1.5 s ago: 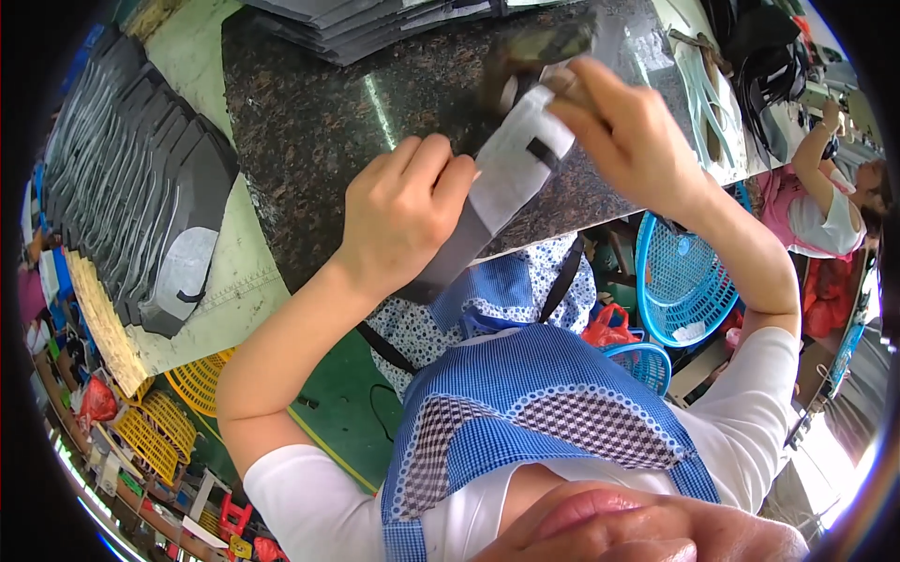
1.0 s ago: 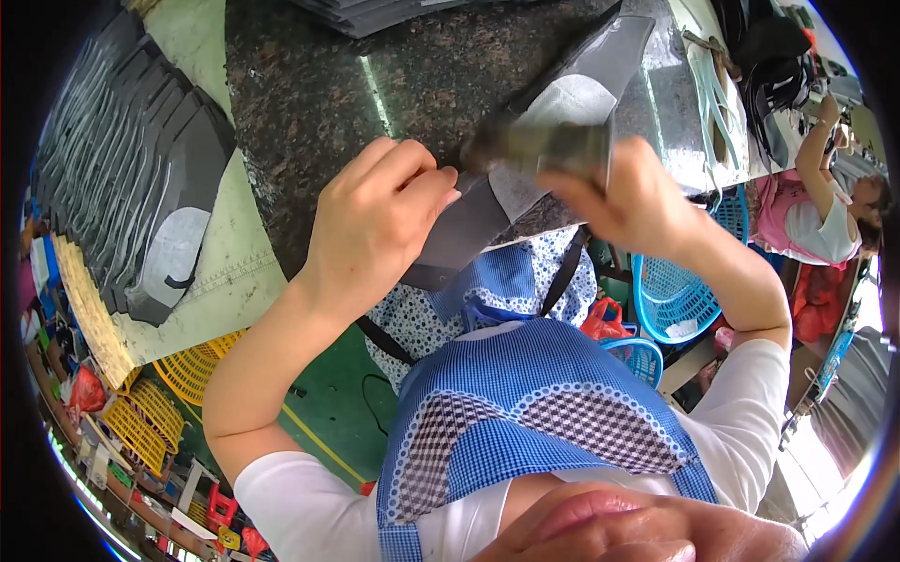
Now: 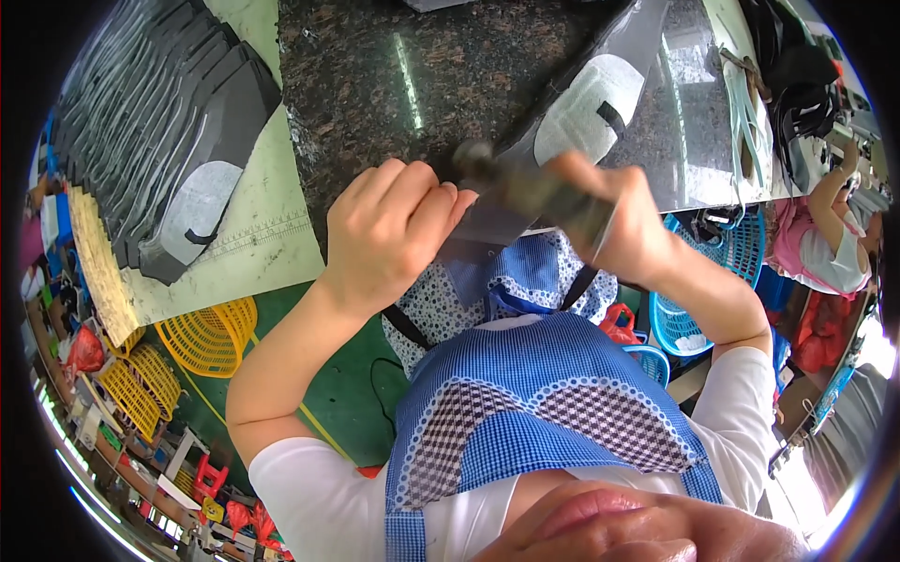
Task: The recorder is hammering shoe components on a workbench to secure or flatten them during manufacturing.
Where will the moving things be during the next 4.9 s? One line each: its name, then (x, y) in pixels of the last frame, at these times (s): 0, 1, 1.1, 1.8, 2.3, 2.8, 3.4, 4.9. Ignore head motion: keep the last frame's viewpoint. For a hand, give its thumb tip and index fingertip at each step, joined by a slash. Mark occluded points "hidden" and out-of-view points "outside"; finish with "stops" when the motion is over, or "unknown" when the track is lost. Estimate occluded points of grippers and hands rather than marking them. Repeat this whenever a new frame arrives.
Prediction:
metal hammer with wooden handle: (541, 194) (744, 90) (735, 80) (737, 77) (719, 133) (686, 78) (654, 164) (646, 142)
gray shoe piece with pale patch: (586, 115) outside stops
gray shoe piece with pale patch: (198, 205) (198, 205) (198, 205) (444, 271) (547, 186) (549, 188) (545, 200) (522, 217)
left hand: (455, 201)/(439, 200) (422, 73)/outside (253, 133)/(195, 96) (429, 295)/(468, 194) (567, 159)/(574, 98) (576, 126)/(591, 108) (555, 156)/(568, 134) (499, 210)/(499, 176)
right hand: (550, 200)/(557, 175) (736, 120)/(717, 117) (730, 113)/(711, 109) (713, 105)/(702, 111) (701, 173)/(696, 163) (675, 136)/(689, 129) (660, 168)/(673, 145) (609, 192)/(621, 167)

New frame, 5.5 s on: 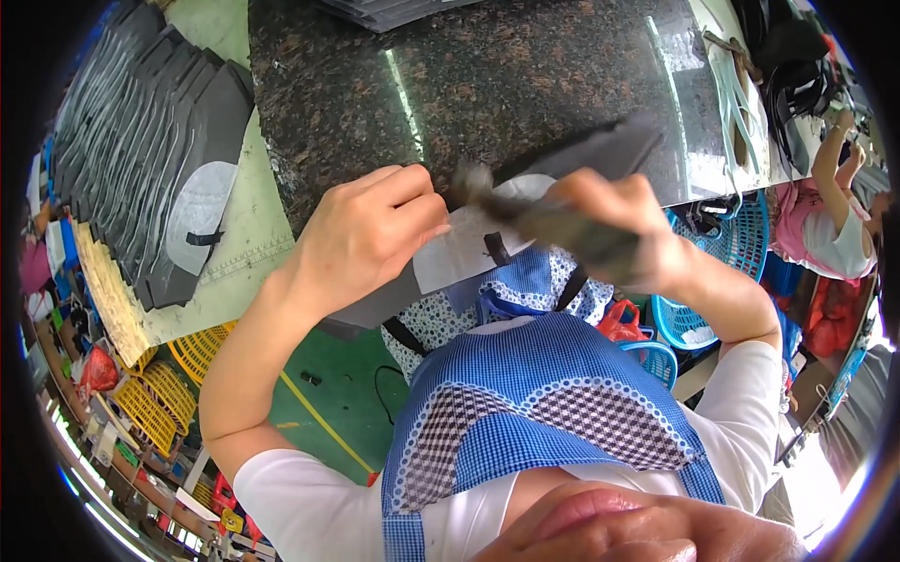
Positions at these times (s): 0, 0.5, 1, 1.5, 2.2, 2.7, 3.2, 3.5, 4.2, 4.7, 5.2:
metal hammer with wooden handle: (555, 225) (621, 38) (583, 104) (558, 178) (509, 237) (726, 80) (723, 69) (707, 54) (712, 53) (634, 112) (630, 151)
gray shoe piece with pale patch: (475, 239) (552, 144) (546, 161) (569, 119) (570, 126) (596, 125) outside stops
gray shoe piece with pale patch: (198, 211) (198, 211) (198, 211) (198, 211) (198, 211) (198, 211) (198, 211) (204, 215) (459, 265) (480, 214) (475, 228)
left hand: (439, 228)/(430, 218) (490, 177)/(501, 148) (464, 198)/(467, 167) (453, 215)/(443, 198) (441, 222)/(428, 224) (555, 160)/(597, 85) (431, 49)/outside (217, 213)/(177, 200) (496, 254)/(483, 189) (519, 141)/(533, 114) (498, 170)/(508, 144)
right hand: (555, 223)/(560, 197) (605, 129)/(621, 112) (577, 166)/(591, 145) (543, 205)/(551, 184) (530, 214)/(538, 193) (704, 98)/(691, 116) (708, 100)/(697, 111) (693, 89)/(683, 95) (687, 94)/(678, 92) (626, 160)/(639, 142) (614, 169)/(624, 144)

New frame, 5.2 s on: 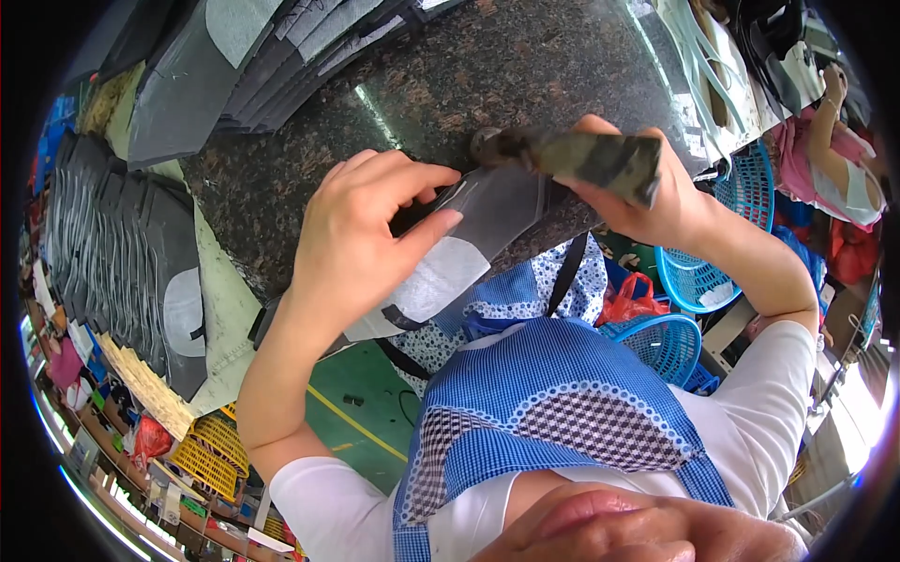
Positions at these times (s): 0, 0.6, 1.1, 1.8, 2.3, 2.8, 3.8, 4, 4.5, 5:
metal hammer with wooden handle: (579, 157) (555, 175) (555, 162) (507, 116) (514, 83) (519, 184) (503, 225) (517, 177) (593, 38) (684, 26)
gray shoe piece with pale patch: (429, 281) (422, 289) (441, 252) (438, 263) (472, 211) (498, 169) (502, 134) (498, 122) (506, 148) hidden
left hand: (442, 211)/(444, 183) (419, 247)/(417, 224) (431, 206)/(414, 185) (398, 250)/(397, 233) (430, 226)/(419, 205) (432, 225)/(423, 208) (412, 253)/(397, 237) (409, 261)/(394, 250) (422, 249)/(407, 235) unknown
right hand: (565, 182)/(570, 151) (548, 209)/(547, 178) (550, 176)/(556, 155) (506, 198)/(512, 175) (530, 169)/(537, 144) (523, 191)/(537, 170) (503, 227)/(504, 204) (507, 232)/(492, 205) (576, 116)/(590, 126) (667, 57)/(657, 82)

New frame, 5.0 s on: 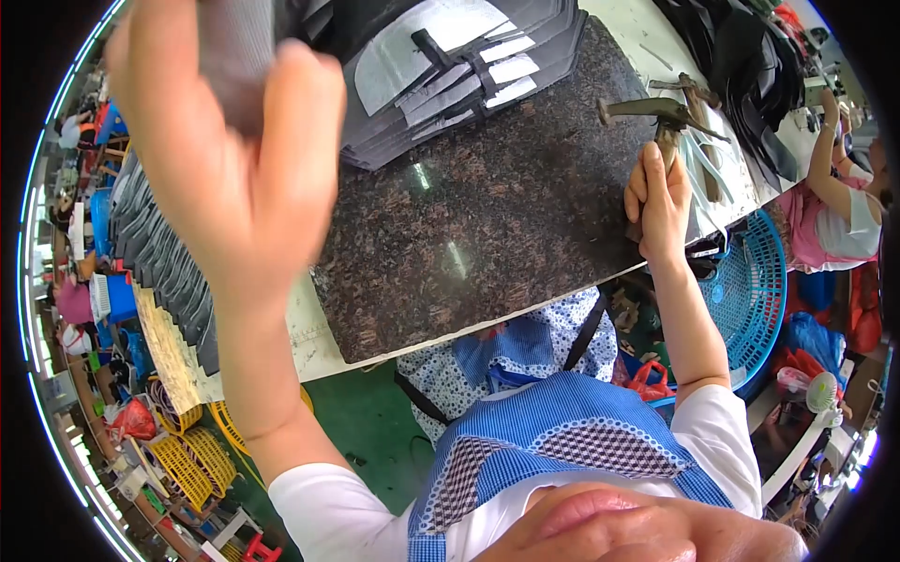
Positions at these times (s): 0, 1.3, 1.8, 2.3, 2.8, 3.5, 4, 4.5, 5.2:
metal hammer with wooden handle: (667, 117) (657, 103) (677, 130) (538, 144) (564, 162) (533, 273) (567, 122) (537, 179) (549, 270)
gray shoe piece with pale patch: (236, 56) (303, 113) stops
gray shoe piece with pale patch: hidden (284, 339) (451, 320) (468, 302) (462, 299) (465, 313) (486, 281) (479, 292) (475, 308)
left hand: (351, 50)/outside (298, 343)/(286, 345) (483, 249)/(459, 240) (481, 244)/(483, 212) (477, 259)/(475, 236) (471, 276)/(467, 265) (475, 262)/(467, 245) (458, 287)/(459, 264) (458, 315)/(447, 309)
right hand: (655, 146)/(648, 169) (638, 143)/(635, 146) (645, 189)/(647, 191) (559, 203)/(571, 185) (556, 219)/(559, 198) (548, 253)/(552, 230) (561, 196)/(563, 170) (545, 239)/(552, 219) (534, 269)/(545, 260)

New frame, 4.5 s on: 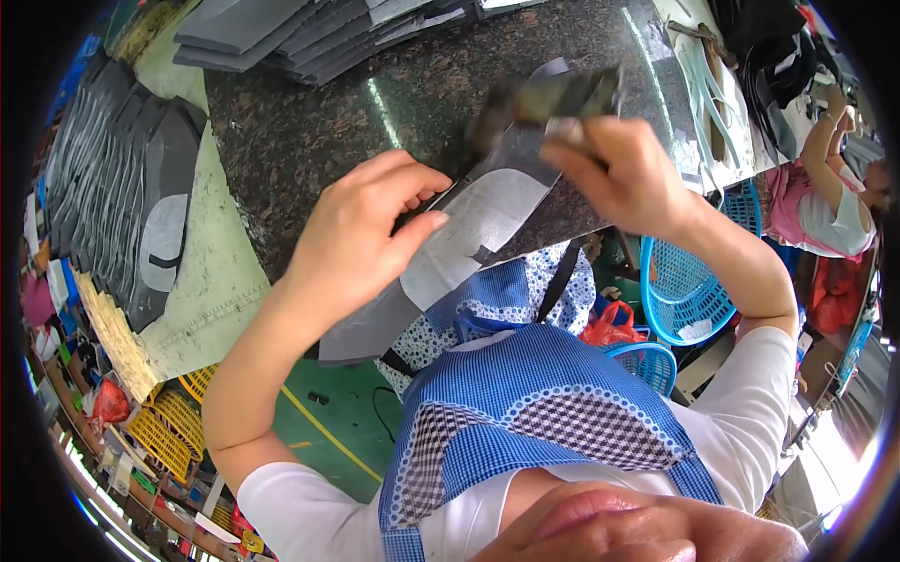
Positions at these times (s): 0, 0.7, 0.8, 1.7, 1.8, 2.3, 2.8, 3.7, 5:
metal hammer with wooden handle: (551, 101) (555, 211) (529, 140) (548, 102) (576, 94) (557, 98) (538, 167) (697, 73) (698, 57)
gray shoe piece with pale patch: (472, 235) (477, 246) (488, 234) (518, 182) (525, 176) (528, 160) (545, 115) (533, 122) hidden
left hand: (439, 220)/(440, 193) (436, 253)/(424, 248) (443, 239)/(430, 236) (447, 217)/(447, 192) (449, 220)/(453, 193) (441, 233)/(438, 201) (436, 233)/(410, 230) (535, 179)/(570, 57) (356, 374)/(342, 262)
right hand: (553, 174)/(563, 151) (535, 207)/(550, 198) (538, 191)/(551, 179) (555, 173)/(563, 148) (556, 167)/(556, 141) (550, 191)/(554, 165) (525, 221)/(519, 195) (681, 99)/(671, 122) (666, 92)/(667, 109)

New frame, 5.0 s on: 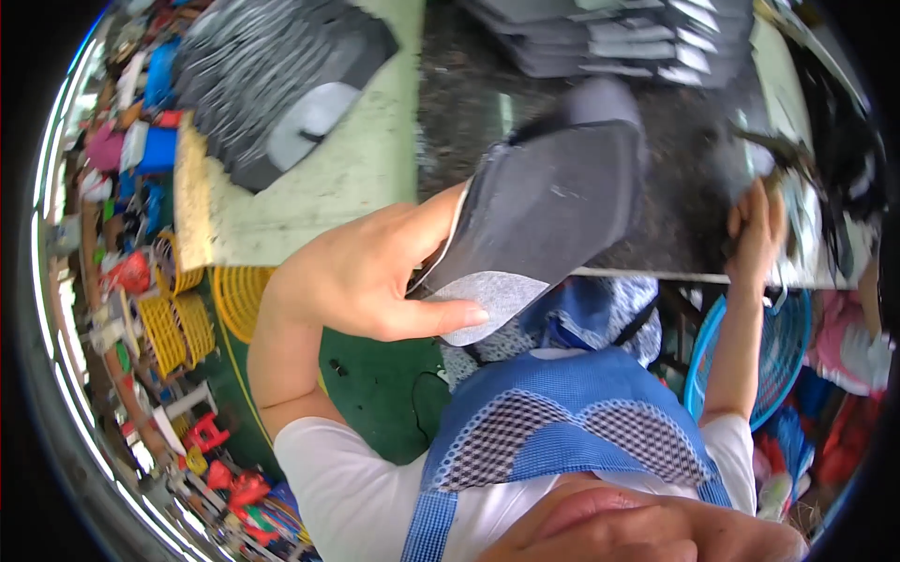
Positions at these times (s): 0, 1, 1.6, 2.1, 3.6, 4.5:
metal hammer with wooden handle: (785, 155) (691, 119) (681, 179) (673, 188) (627, 217) (648, 231)
gray shoe piece with pale patch: (311, 124) (558, 254) (579, 253) (576, 249) (555, 251) (645, 205)
left hand: (467, 309)/(495, 213) (612, 174)/(613, 156) (603, 197)/(610, 179) (590, 206)/(597, 186) (529, 216)/(533, 203) (576, 211)/(574, 200)
right hand: (757, 180)/(755, 194) (689, 176)/(701, 164) (685, 194)/(687, 169) (675, 208)/(683, 181) (630, 224)/(634, 200) (656, 231)/(672, 220)

